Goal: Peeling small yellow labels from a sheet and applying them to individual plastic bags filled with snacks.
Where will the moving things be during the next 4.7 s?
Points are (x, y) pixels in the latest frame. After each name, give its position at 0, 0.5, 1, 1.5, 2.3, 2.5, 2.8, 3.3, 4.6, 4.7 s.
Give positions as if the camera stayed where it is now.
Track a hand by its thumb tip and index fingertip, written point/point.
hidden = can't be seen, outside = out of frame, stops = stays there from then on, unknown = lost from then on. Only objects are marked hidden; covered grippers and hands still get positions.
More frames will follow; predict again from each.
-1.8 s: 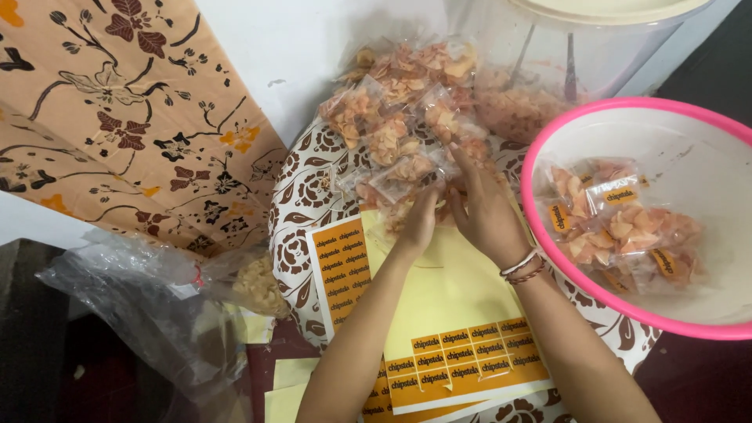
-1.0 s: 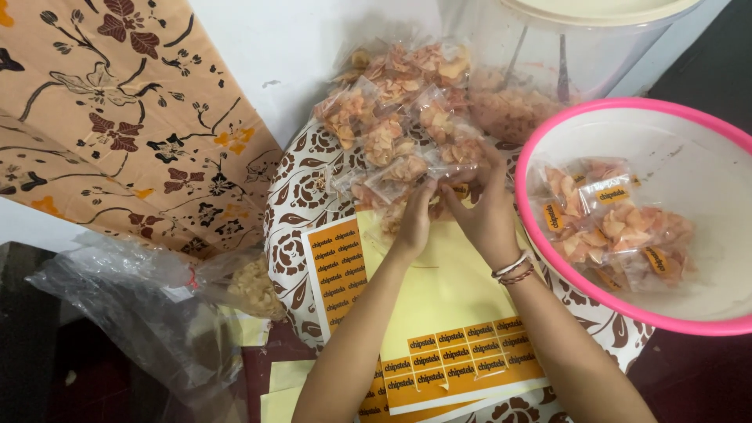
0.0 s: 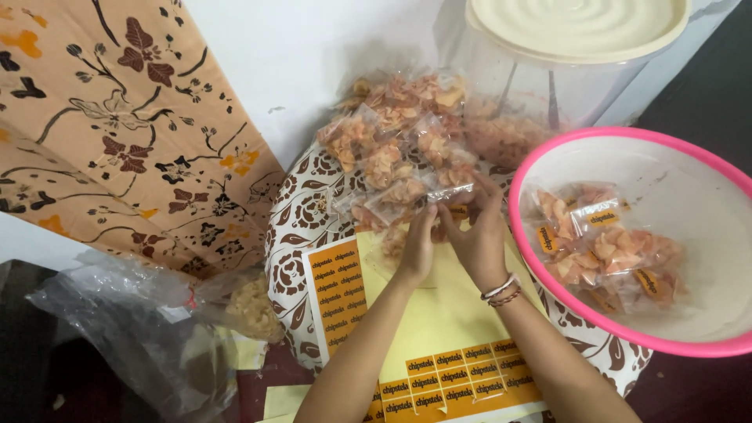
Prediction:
yellow chipstela label: (458, 210) (437, 203) (436, 202) (435, 203) (437, 202) (436, 203) (435, 204) (435, 204) hidden hidden
left hand: (437, 205)/(453, 204) (419, 198)/(435, 184) (415, 200)/(442, 193) (414, 202)/(442, 191) (416, 202)/(446, 191) (415, 202)/(443, 191) (415, 203)/(444, 192) (416, 202)/(441, 193) (445, 202)/(453, 198) (443, 201)/(452, 199)
right hand: (437, 208)/(473, 172) (448, 205)/(471, 180) (447, 204)/(467, 191) (446, 203)/(459, 196) (448, 202)/(460, 198) (449, 202)/(459, 194) stops

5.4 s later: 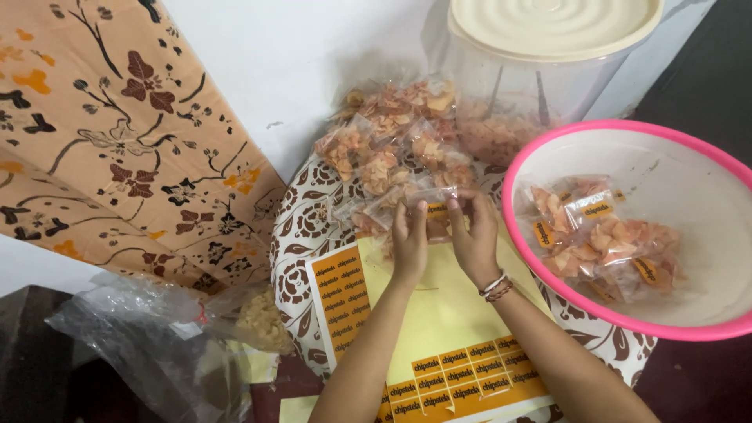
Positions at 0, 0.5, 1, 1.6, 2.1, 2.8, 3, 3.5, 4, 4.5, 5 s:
small clear bag of chips: (435, 215) (436, 216) (437, 214) (435, 210) (436, 212) (435, 214) (431, 213) (434, 208) (432, 202) (462, 190) (456, 187)
yellow chipstela label: (436, 210) (435, 210) (437, 209) (432, 202) (430, 205) (435, 208) (430, 204) (434, 202) (442, 193) hidden hidden
left hand: (430, 202)/(430, 197) (427, 200)/(431, 207) (428, 195)/(426, 190) (439, 207)/(432, 205) (437, 206)/(433, 206) (423, 199)/(424, 207) (421, 198)/(423, 205) (427, 203)/(427, 204) (387, 199)/(395, 181) (336, 201)/(336, 189) (327, 202)/(336, 194)
right hand: (455, 202)/(454, 194) (446, 204)/(446, 202) (452, 202)/(450, 197) (449, 200)/(450, 199) (445, 205)/(450, 200) (449, 202)/(445, 201) (452, 206)/(445, 196) (447, 208)/(448, 198) (463, 206)/(463, 200) (461, 210)/(479, 184) (402, 252)/(402, 241)

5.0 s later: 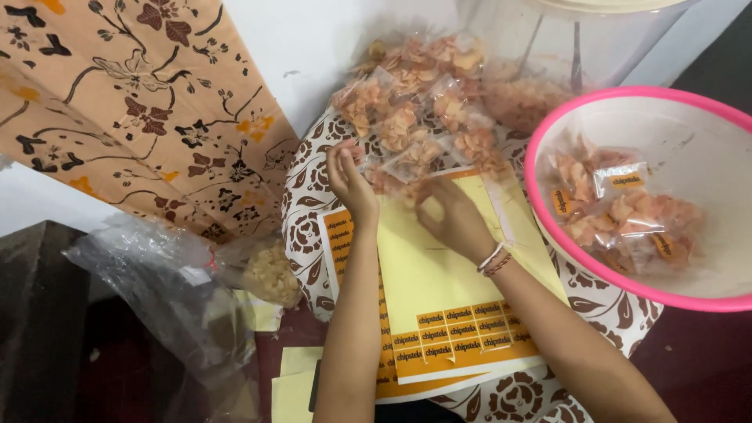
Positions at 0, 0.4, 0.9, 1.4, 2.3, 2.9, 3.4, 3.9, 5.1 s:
small clear bag of chips: (411, 195) (437, 176) (395, 172) (380, 181) (375, 182) (374, 188) (372, 191) (376, 190) (387, 178)
yellow chipstela label: (431, 320) (431, 320) (431, 320) (431, 320) (431, 320) (431, 320) (431, 320) (428, 318) (453, 198)
left hand: (344, 150)/(353, 143) (436, 169)/(435, 160) (380, 149)/(388, 157) (366, 145)/(380, 156) (361, 150)/(374, 155) (363, 159)/(382, 149) (364, 161)/(383, 150) (365, 160)/(385, 152) (379, 154)/(387, 158)
right hand: (416, 208)/(417, 197) (458, 166)/(461, 155) (425, 250)/(413, 242) (426, 251)/(419, 237) (442, 251)/(428, 244) (461, 266)/(428, 247) (424, 320)/(409, 323) (430, 322)/(413, 323) (443, 205)/(456, 190)

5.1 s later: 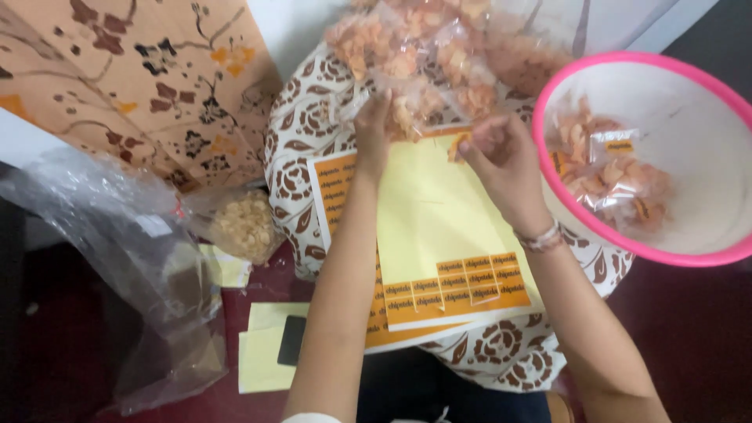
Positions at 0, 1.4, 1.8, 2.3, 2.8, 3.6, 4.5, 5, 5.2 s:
small clear bag of chips: (408, 110) (450, 109) (455, 109) (456, 111) (454, 113) (460, 114) (461, 111) stops
yellow chipstela label: (459, 147) (463, 111) (461, 111) (462, 113) (464, 114) (471, 114) (463, 110) hidden hidden
left hand: (388, 92)/(394, 99) (452, 90)/(461, 98) (456, 92)/(462, 95) (453, 93)/(461, 94) (446, 100)/(458, 101) (448, 104)/(459, 110) (451, 102)/(458, 105) (453, 104)/(457, 95) (454, 103)/(457, 94)
right hand: (460, 146)/(475, 131) (462, 108)/(470, 79) (461, 106)/(467, 85) (461, 103)/(467, 86) (461, 105)/(470, 88) (463, 105)/(490, 77) stops

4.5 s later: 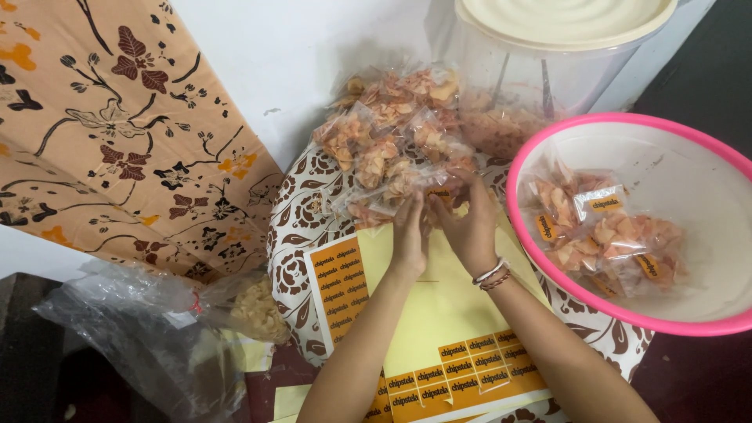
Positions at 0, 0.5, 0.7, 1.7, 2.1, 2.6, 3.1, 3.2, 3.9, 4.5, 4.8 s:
yellow chipstela label: (441, 194) hidden hidden (428, 192) (429, 194) (420, 193) (425, 199) (426, 199) (427, 194) stops
left hand: (423, 192)/(432, 192) (427, 193)/(429, 183) (427, 192)/(430, 183) (420, 188)/(423, 179) (422, 190)/(425, 187) (428, 196)/(417, 184) (418, 194)/(416, 197) (417, 194)/(417, 198) (423, 191)/(422, 182) stops
right hand: (433, 197)/(451, 169) (438, 195)/(452, 171) (437, 196)/(451, 173) (435, 191)/(456, 166) (440, 189)/(448, 181) stops

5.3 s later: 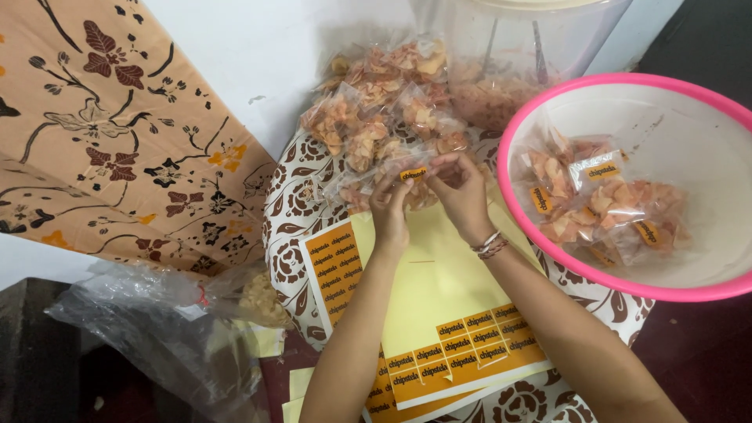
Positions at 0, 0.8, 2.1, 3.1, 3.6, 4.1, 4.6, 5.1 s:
small clear bag of chips: (416, 182) (416, 180) (415, 185) (535, 116) (512, 129) (494, 139) (480, 147) (527, 150)
yellow chipstela label: (414, 174) (417, 172) (412, 176) (548, 136) hidden hidden hidden hidden
left hand: (414, 179)/(405, 163) (414, 173)/(413, 169) (419, 176)/(410, 166) (392, 176)/(411, 159) (409, 181)/(430, 166) (393, 175)/(415, 154) (391, 176)/(415, 156) (387, 177)/(410, 161)
right hand: (424, 178)/(431, 163) (426, 176)/(432, 162) (423, 171)/(433, 164) (532, 163)/(561, 146) (476, 168)/(514, 148) (447, 185)/(453, 152) (448, 186)/(458, 148) (459, 163)/(550, 147)

